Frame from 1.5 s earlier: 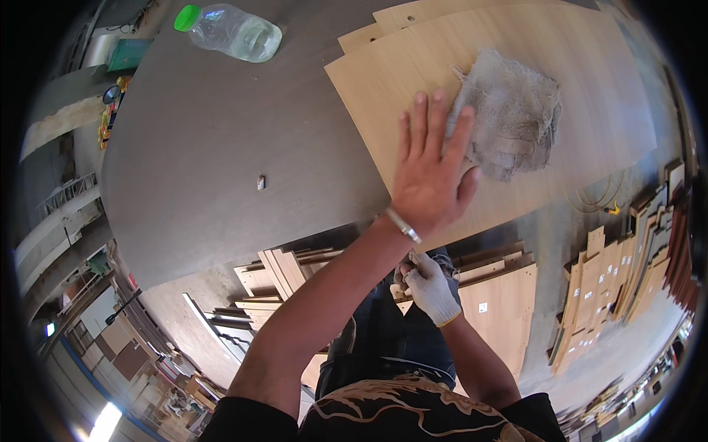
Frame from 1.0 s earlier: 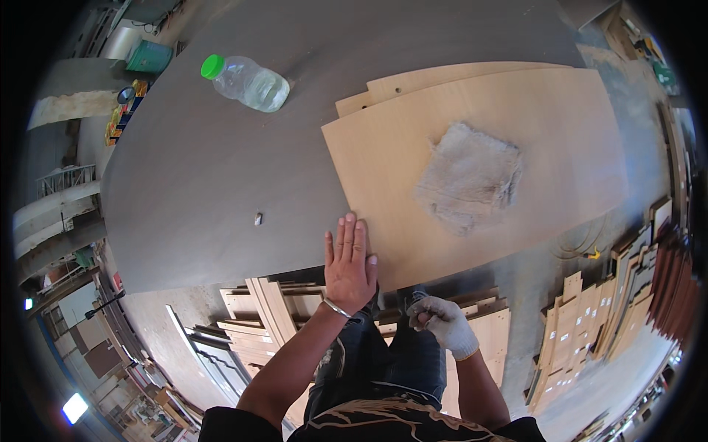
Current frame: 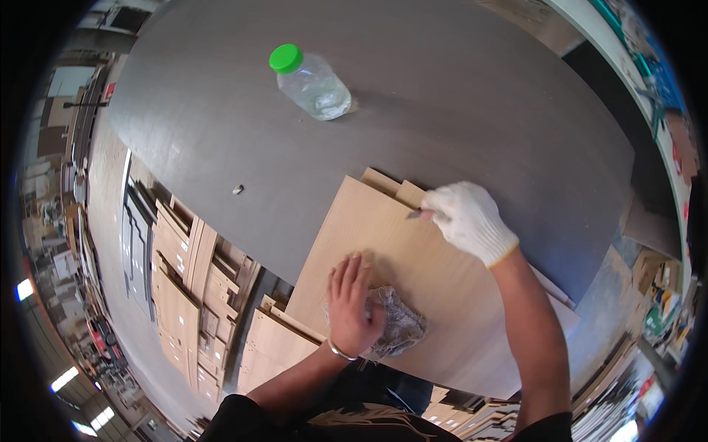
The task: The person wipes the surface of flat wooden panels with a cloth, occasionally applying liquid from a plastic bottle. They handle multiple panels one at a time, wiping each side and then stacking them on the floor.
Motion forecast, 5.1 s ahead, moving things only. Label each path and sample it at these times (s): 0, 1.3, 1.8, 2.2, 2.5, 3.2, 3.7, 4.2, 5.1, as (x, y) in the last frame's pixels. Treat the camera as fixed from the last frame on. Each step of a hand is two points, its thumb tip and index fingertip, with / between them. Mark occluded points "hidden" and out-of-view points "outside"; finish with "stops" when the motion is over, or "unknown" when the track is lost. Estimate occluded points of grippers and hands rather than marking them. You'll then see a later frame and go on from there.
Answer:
small scraper knife: (421, 213) (413, 203) (506, 262) (545, 294) (559, 307) (546, 295) (566, 315) (571, 317) (577, 323)
left hand: (373, 304)/(368, 264) (470, 298)/(464, 267) (457, 289)/(451, 262) (446, 285)/(446, 258) (444, 282)/(442, 255) (452, 273)/(436, 252) (444, 275)/(430, 254) (446, 271)/(432, 251) (449, 277)/(435, 256)
right hand: (428, 210)/(432, 211) (412, 193)/(416, 186) (505, 251)/(502, 245) (544, 281)/(544, 280) (559, 299)/(554, 294) (547, 282)/(544, 279) (566, 305)/(566, 303) (572, 307)/(571, 306) (568, 320)/(569, 310)

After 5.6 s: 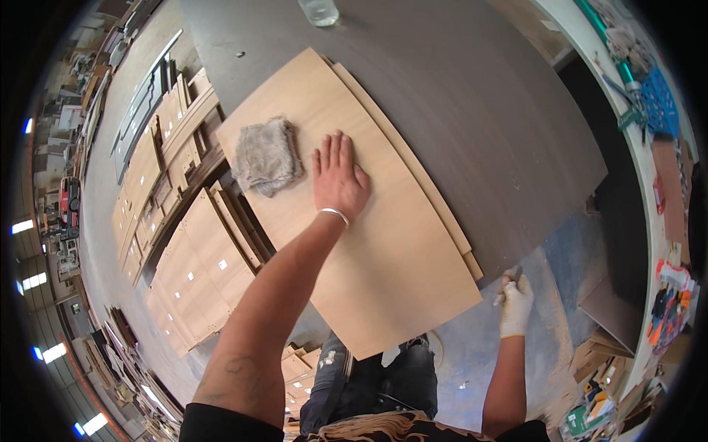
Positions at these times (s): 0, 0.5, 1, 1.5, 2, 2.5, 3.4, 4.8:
grey wiping cloth: (267, 157) (267, 157) (279, 161) (373, 125) (378, 95) (396, 94) (294, 152) (343, 102)
clear plastic bottle with green cap: (320, 10) (320, 10) (320, 10) outside (326, 12) (298, 22) (274, 11) (303, 9)
small scraper knife: (511, 278) (488, 208) (446, 122) stops
left hand: (355, 168)/(343, 135) (366, 210)/(375, 180) (334, 65)/(336, 61) (323, 17)/outside (322, 26)/(327, 5) (293, 42)/(287, 29) (265, 143)/(275, 126) (314, 40)/(321, 25)
right hand: (507, 282)/(507, 272) (400, 143)/(405, 114) (279, 206)/(281, 162) (397, 151)/(401, 140) (388, 108)/(395, 96) (420, 111)/(400, 87) (387, 213)/(342, 175) (361, 118)/(369, 109)

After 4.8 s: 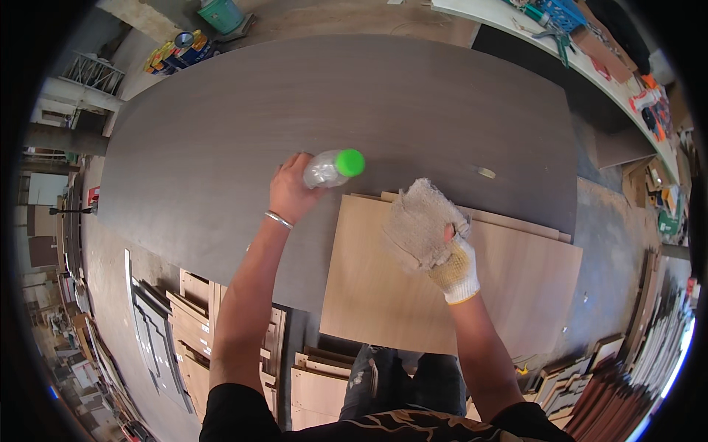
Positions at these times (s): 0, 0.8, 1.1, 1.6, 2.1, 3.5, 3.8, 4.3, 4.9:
grey wiping cloth: (424, 224) (368, 224) (433, 261) (440, 222) (480, 232) (516, 301) (533, 319) (520, 323) (547, 286)
clear plastic bottle with green cap: (326, 169) (308, 201) (279, 198) (272, 197) stops
left hand: (322, 185)/(315, 166) (302, 205)/(301, 185) (284, 215)/(262, 200) (446, 314)/(438, 287) (439, 309)/(431, 282) (507, 315)/(504, 304) (535, 334)/(532, 322) (524, 321)/(521, 300) (427, 291)/(421, 269)
right hand: (449, 225)/(435, 210) (418, 218)/(379, 207) (471, 270)/(444, 255) (431, 238)/(435, 212) (469, 249)/(479, 221) (526, 312)/(513, 295) (563, 321)/(538, 294) (553, 332)/(510, 303) (542, 306)/(542, 296)

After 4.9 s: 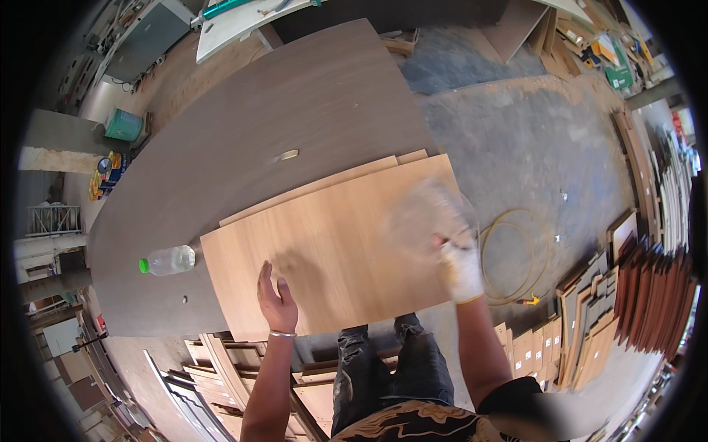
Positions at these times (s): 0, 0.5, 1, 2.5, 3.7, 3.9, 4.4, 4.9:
grey wiping cloth: (428, 219) (448, 171) (451, 161) (371, 185) (261, 213) (216, 235) (224, 233) (297, 202)
left hand: (285, 279)/(275, 263) (297, 299)/(281, 276) (302, 297)/(286, 275) (296, 295)/(278, 274) (320, 295)/(303, 273) (326, 297)/(310, 274) (321, 296)/(303, 273) (312, 295)/(294, 270)
right hand: (434, 243)/(431, 232) (430, 186)/(440, 161) (430, 175)/(434, 151) (360, 195)/(361, 178) (261, 231)/(250, 209) (212, 253)/(214, 240) (230, 264)/(225, 250) (304, 224)/(290, 203)

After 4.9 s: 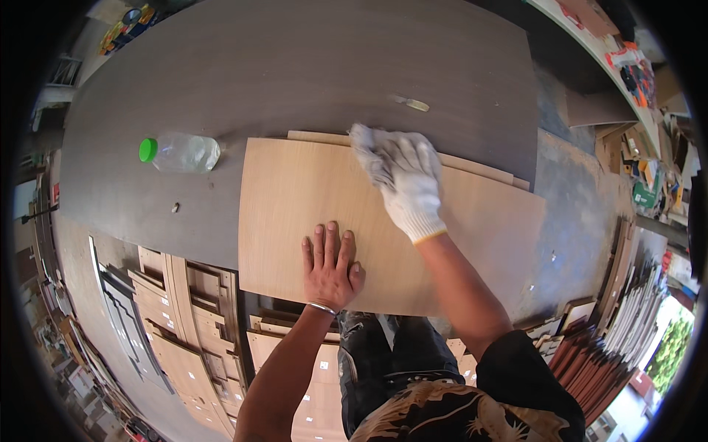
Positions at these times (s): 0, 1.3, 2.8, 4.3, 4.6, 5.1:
grey wiping cloth: (393, 157) (508, 190) (250, 236) (263, 270) (262, 275) (258, 256)
left hand: (357, 264)/(350, 231) (350, 263)/(342, 230) (368, 262)/(357, 229) (376, 242)/(367, 217) (376, 243)/(365, 216) (373, 250)/(365, 222)
right hand: (387, 184)/(385, 154) (481, 197)/(493, 179) (257, 253)/(243, 238) (285, 293)/(268, 288) (286, 296)/(262, 291) (274, 266)/(252, 249)

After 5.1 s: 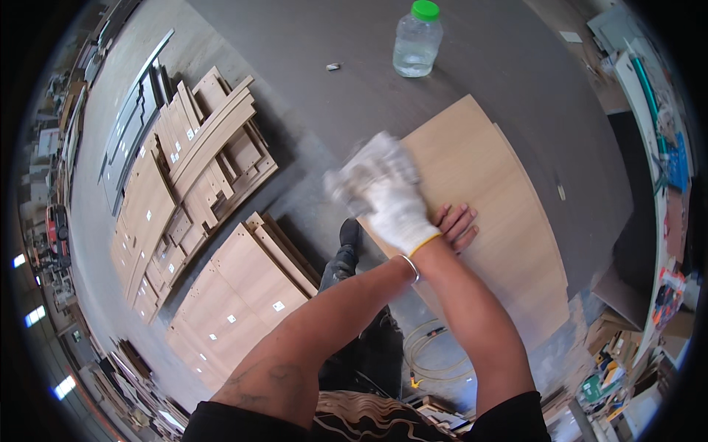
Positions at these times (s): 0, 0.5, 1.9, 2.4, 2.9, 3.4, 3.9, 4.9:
grey wiping cloth: (371, 175) (524, 295) (432, 198) (399, 233) (360, 205) (388, 240) (432, 307) (434, 297)
clear plastic bottle with green cap: (417, 41) (417, 41) (442, 109) (376, 73) (392, 73) stops
left hand: (456, 253)/(474, 229) (432, 252)/(455, 228) (405, 94)/(429, 99) (369, 89)/(370, 69) (468, 204)/(491, 201) (463, 204)/(492, 199) (459, 195)/(491, 194) (456, 186)/(488, 179)
right hand: (377, 195)/(371, 164) (540, 335)/(537, 304) (457, 233)/(450, 195) (419, 268)/(416, 238) (342, 222)/(357, 201) (364, 241)/(379, 229) (410, 303)/(429, 291) (423, 303)/(445, 299)

